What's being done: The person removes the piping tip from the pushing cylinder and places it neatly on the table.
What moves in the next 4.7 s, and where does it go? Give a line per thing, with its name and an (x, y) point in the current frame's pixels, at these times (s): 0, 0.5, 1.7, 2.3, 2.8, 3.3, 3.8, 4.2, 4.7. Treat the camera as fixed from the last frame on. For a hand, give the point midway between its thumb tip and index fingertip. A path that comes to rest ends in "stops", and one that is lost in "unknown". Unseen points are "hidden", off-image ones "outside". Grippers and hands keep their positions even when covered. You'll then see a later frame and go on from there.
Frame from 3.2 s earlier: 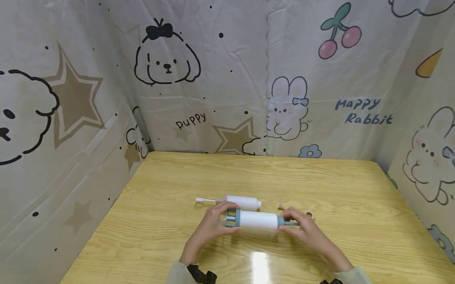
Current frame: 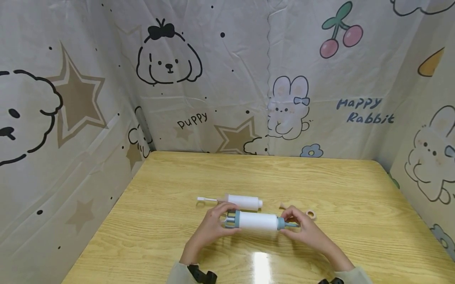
white and teal piping cylinder: (256, 221) (256, 221) (255, 221) (251, 222) (245, 224) (243, 225) stops
left hand: (240, 217) (240, 218) (240, 218) (236, 218) (231, 220) stops

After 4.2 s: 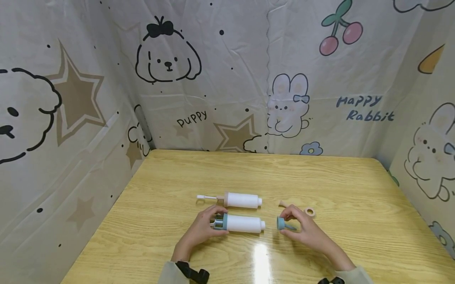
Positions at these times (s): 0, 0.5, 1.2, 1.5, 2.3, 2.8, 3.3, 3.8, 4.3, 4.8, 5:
teal screw ring: (281, 223) (280, 224) (277, 223) (273, 223) (261, 227) (259, 228) stops
teal piping tip: (290, 227) (289, 227) (286, 227) (282, 227) (269, 231) (267, 231) (266, 229) (265, 229) (261, 230) stops
left hand: (229, 220) (228, 217) (238, 214) (244, 217) (258, 227) stops
right hand: (277, 222) (277, 222) (275, 221) (272, 222) (260, 227) (260, 225) (268, 228) (268, 229) (264, 230) stops

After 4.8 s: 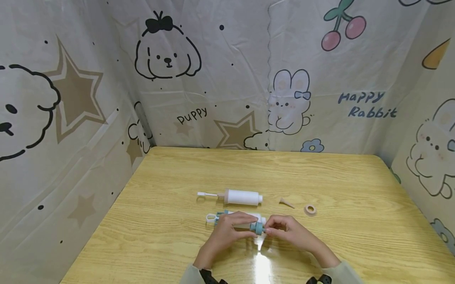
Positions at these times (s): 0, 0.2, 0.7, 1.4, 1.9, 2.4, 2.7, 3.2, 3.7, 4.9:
teal screw ring: (259, 228) (259, 227) (257, 223) (261, 225) (267, 224) (278, 224) (285, 224) (297, 225) (308, 226) (323, 228)
teal piping tip: (260, 229) (259, 228) (253, 224) (254, 226) (253, 222) (253, 220) (258, 220) (270, 220) (278, 220) (291, 223)
left hand: (256, 226) (255, 225) (254, 221) (255, 223) (252, 220) (252, 217) (257, 217) (270, 217) (277, 218) (288, 220)
right hand: (265, 228) (265, 226) (256, 221) (261, 223) (267, 222) (276, 221) (283, 221) (295, 222) (305, 223) (319, 224)

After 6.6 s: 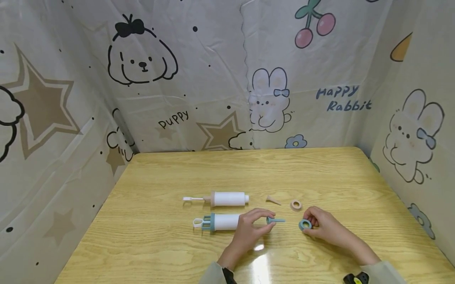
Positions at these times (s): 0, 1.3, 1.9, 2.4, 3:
teal piping tip: (274, 221) (284, 225) stops
left hand: (273, 218) (281, 223) stops

